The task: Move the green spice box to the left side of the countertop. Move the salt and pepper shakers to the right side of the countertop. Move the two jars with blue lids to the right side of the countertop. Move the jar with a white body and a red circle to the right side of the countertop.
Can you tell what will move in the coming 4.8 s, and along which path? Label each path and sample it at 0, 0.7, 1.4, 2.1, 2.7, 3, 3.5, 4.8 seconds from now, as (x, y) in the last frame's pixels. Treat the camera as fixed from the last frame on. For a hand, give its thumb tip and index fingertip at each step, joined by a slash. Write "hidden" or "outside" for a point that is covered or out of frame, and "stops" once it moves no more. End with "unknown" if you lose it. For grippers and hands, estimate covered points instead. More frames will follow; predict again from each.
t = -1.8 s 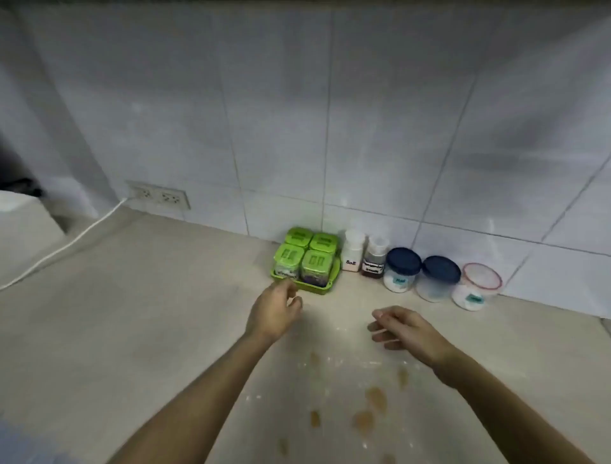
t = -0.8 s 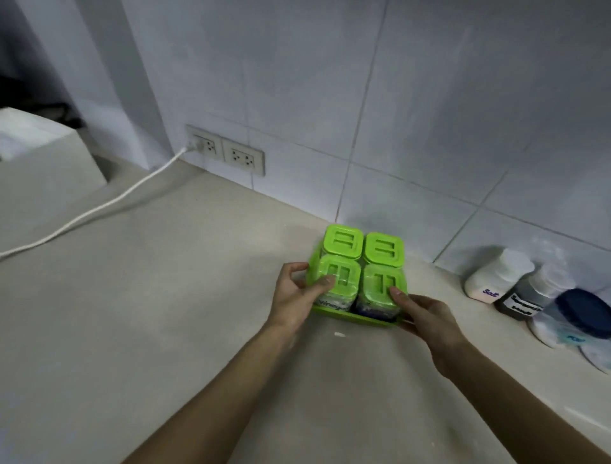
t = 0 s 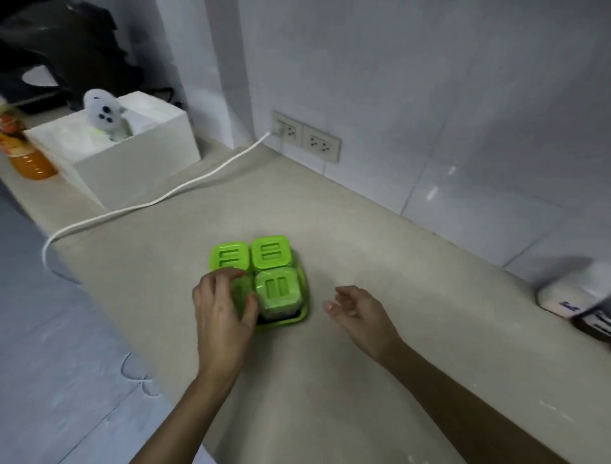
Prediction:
white salt shaker: (573, 291) (583, 291) (386, 256) (319, 241) (318, 240) stops
dark pepper shaker: (597, 320) outside (446, 264) (346, 244) (347, 241) stops
jar with blue lid: outside outside outside outside outside outside (531, 328) hidden
jar with blue lid: outside outside outside outside outside outside (566, 344) (375, 284)
left hand: (250, 298)/(241, 275) outside (407, 255)/(403, 224) (332, 240)/(323, 210) outside outside (565, 357)/(542, 299) outside
right hand: (326, 303)/(334, 291) outside (455, 257)/(461, 230) (354, 249)/(359, 215) outside outside (595, 374)/(601, 321) outside

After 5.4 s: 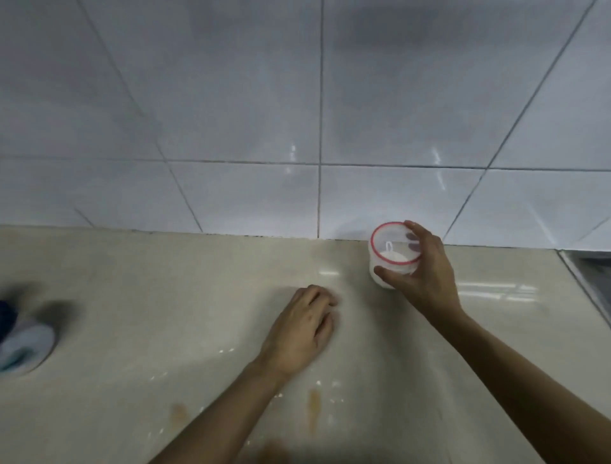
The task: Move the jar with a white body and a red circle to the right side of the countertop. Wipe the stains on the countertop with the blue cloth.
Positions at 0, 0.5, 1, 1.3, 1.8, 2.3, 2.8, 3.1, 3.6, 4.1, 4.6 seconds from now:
white jar with red rim: (393, 254) (127, 360) outside outside stops
left hand: (333, 314)/(334, 306) outside/(52, 449) outside outside outside outside outside outside outside outside outside
right hand: (371, 272)/(407, 225) (68, 427)/(124, 324) outside outside/(54, 458) outside outside outside outside outside outside outside/(315, 450)

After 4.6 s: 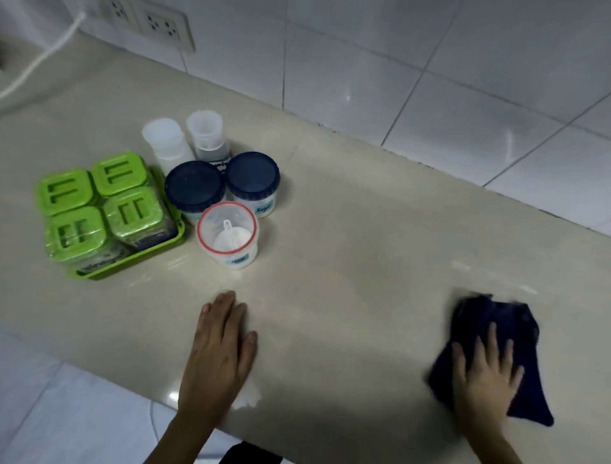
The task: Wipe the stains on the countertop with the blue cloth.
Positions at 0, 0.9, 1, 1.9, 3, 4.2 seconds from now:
dark blue cloth: (491, 356) outside (591, 448) (452, 325) (362, 297) (534, 419)
left hand: (251, 334)/(242, 310) (391, 368)/(377, 331) (392, 365)/(381, 324) (346, 346)/(337, 312) (272, 338)/(256, 300) (446, 406)/(435, 360)
right hand: (450, 346)/(470, 337) (573, 439)/(570, 411) (529, 435)/(529, 397) (438, 340)/(427, 308) (332, 315)/(337, 286) (493, 427)/(496, 388)

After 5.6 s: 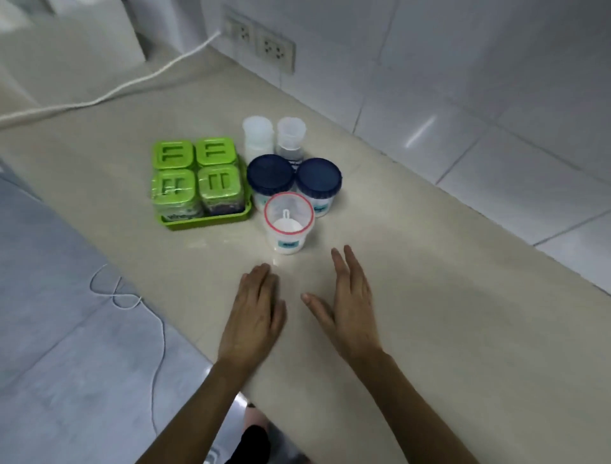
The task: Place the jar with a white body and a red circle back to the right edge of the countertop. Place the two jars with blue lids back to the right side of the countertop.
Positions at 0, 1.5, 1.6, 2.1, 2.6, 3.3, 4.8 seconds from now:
jar with blue lid: (270, 180) (270, 180) (270, 180) (270, 180) (270, 180) (269, 177) (562, 258)
jar with blue lid: (318, 186) (318, 186) (318, 186) (318, 186) (318, 186) (335, 198) (607, 285)
white jar with red rim: (288, 222) outside outside outside stops
left hand: (280, 299)/(272, 277) (477, 359)/(466, 331) (476, 359)/(464, 330) (478, 356)/(470, 331) (329, 261)/(324, 235) (282, 193)/(271, 162) (571, 276)/(593, 240)
right hand: (305, 291)/(334, 251) outside outside outside (395, 268)/(405, 243) (331, 211)/(344, 175) (601, 298)/outside

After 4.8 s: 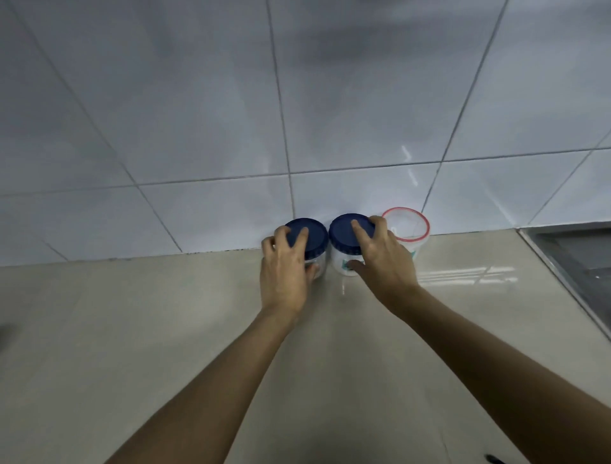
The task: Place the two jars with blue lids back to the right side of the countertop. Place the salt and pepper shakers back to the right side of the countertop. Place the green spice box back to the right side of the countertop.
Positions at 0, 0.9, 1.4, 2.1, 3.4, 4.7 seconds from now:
green spice box: outside outside outside hidden outside (161, 274)
white salt shaker: outside outside outside (188, 252) hidden (206, 244)
dark pepper shaker: outside outside outside (260, 242) hidden (235, 241)
jar with blue lid: (306, 248) hidden hidden (278, 254) stops
left hand: (316, 261)/(302, 221) outside outside (197, 246)/(201, 216) outside (104, 300)/(100, 298)
right hand: (352, 261)/(359, 217) outside outside (247, 233)/(243, 210) outside (187, 287)/(205, 300)

